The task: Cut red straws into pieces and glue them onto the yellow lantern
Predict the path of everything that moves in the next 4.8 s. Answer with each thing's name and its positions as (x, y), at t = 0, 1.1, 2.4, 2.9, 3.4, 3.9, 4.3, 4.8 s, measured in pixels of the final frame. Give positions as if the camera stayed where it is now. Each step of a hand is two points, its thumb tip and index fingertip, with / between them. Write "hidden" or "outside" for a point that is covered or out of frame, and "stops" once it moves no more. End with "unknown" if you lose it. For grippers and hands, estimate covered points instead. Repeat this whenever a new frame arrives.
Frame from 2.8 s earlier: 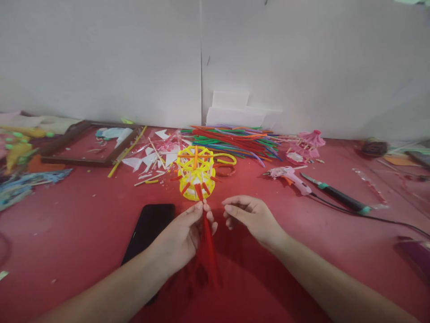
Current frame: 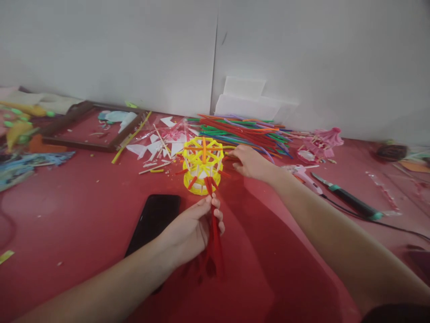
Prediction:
bunch of red straws: (215, 228) (214, 227) (214, 226) (215, 225) (214, 225) (212, 226) (211, 226) (207, 245)
scissors with yellow and red handles: (227, 153) (274, 171) (255, 177) (252, 177) (250, 178) (248, 179) (247, 182) (256, 199)
left hand: (213, 200)/(214, 200) (211, 201)/(212, 202) (212, 200)/(214, 199) (211, 200)/(213, 200) (210, 200)/(212, 198) (209, 202)/(207, 201) (208, 201)/(207, 201) (217, 213)/(206, 219)
right hand: (235, 165)/(227, 157) (286, 173)/(292, 167) (264, 187)/(265, 177) (262, 184)/(263, 177) (260, 186)/(260, 176) (257, 186)/(260, 179) (257, 189)/(260, 182) (265, 207)/(269, 198)

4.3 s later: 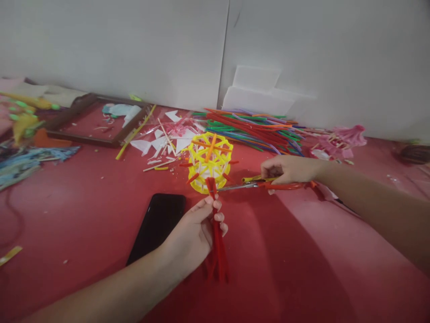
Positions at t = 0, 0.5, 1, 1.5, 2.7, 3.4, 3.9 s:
bunch of red straws: (217, 230) (214, 252) (219, 263) (228, 232) (225, 241) (215, 247) (215, 245)
scissors with yellow and red handles: (257, 184) (266, 204) (280, 230) (294, 216) (283, 226) (282, 228) (282, 233)
left hand: (214, 203)/(214, 203) (225, 219)/(213, 223) (238, 231)/(222, 235) (207, 183)/(193, 161) (237, 205)/(231, 214) (245, 219)/(230, 217) (246, 219)/(231, 218)
right hand: (267, 191)/(270, 184) (275, 210)/(279, 201) (294, 245)/(300, 233) (290, 226)/(310, 221) (287, 233)/(304, 232) (285, 234)/(301, 235) (278, 249)/(303, 241)

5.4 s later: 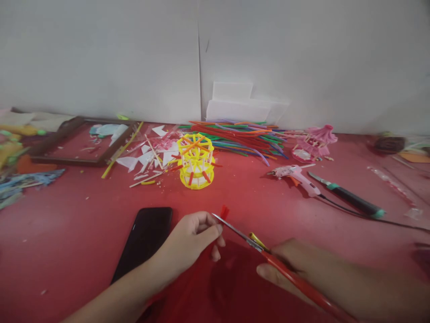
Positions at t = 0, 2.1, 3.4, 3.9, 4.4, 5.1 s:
bunch of red straws: (200, 253) (189, 242) (216, 253) (226, 261) (230, 273) (224, 238)
scissors with yellow and red handles: (262, 250) (259, 186) (259, 190) stops
left hand: (223, 228)/(220, 237) (200, 199)/(203, 205) (221, 214)/(217, 222) (228, 227)/(226, 218) (230, 237)/(227, 235) (233, 245)/(228, 237)
right hand: (273, 269)/(282, 282) (262, 200)/(256, 199) (220, 220)/(222, 226) (227, 229)/(230, 236) (223, 242)/(230, 239) (231, 237)/(226, 247)

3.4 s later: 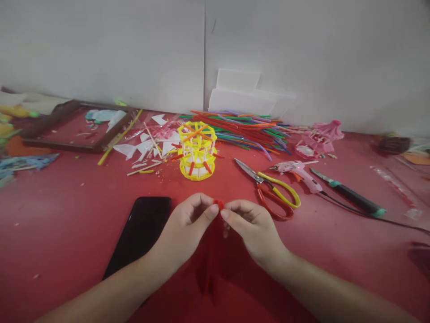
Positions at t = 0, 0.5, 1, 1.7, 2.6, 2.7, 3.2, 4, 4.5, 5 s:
bunch of red straws: (215, 244) (225, 252) (229, 263) (224, 228) (227, 188) (228, 189) (230, 196) (223, 192) (246, 198) (254, 194)
left hand: (221, 205)/(217, 213) (228, 219)/(226, 210) (231, 228)/(228, 226) (233, 236)/(229, 227) (233, 226)/(222, 209) (233, 226)/(222, 209) (233, 237)/(217, 225) (235, 238)/(214, 221) (237, 234)/(216, 219) (233, 226)/(223, 218)
right hand: (220, 211)/(222, 218) (227, 220)/(230, 227) (223, 233)/(230, 230) (231, 228)/(226, 237) (228, 238)/(219, 213) (226, 239)/(220, 215) (223, 251)/(223, 228) (233, 236)/(225, 213) (227, 230)/(223, 227) (232, 211)/(228, 210)

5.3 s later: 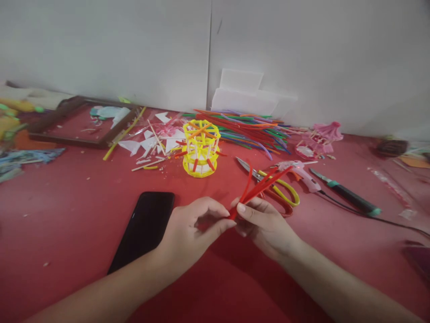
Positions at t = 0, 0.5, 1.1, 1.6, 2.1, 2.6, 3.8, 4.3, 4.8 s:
bunch of red straws: (255, 190) (241, 200) (248, 197) (246, 202) (248, 201) (255, 199) (258, 192) (257, 189) (254, 194)
left hand: (231, 222)/(227, 218) (242, 248)/(248, 233) (237, 246)/(247, 249) (239, 253)/(254, 260) (236, 247)/(253, 252) (237, 243)/(248, 249) (232, 225)/(228, 225) (235, 221)/(229, 217) (233, 228)/(231, 213)
right hand: (237, 204)/(232, 207) (235, 219)/(231, 225) (239, 224)/(231, 225) (241, 222)/(234, 233) (243, 223)/(233, 229) (239, 226)/(233, 225) (240, 212)/(235, 213) (232, 208)/(231, 213) (225, 217)/(225, 221)

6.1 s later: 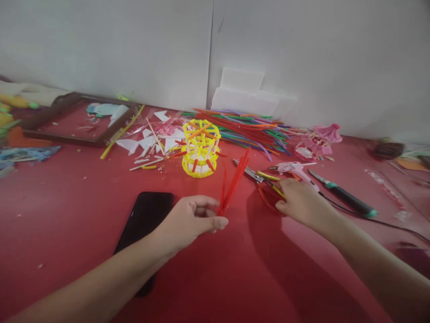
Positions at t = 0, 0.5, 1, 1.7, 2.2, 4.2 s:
bunch of red straws: (231, 188) (229, 187) (236, 197) (237, 204) (237, 205) (218, 203)
scissors with yellow and red handles: (261, 181) (270, 206) (282, 245) (278, 250) (276, 254) (263, 256)
left hand: (230, 221)/(218, 210) (230, 220)/(220, 198) (235, 233)/(225, 213) (235, 240)/(225, 226) (235, 241)/(225, 226) (218, 209)/(219, 204)

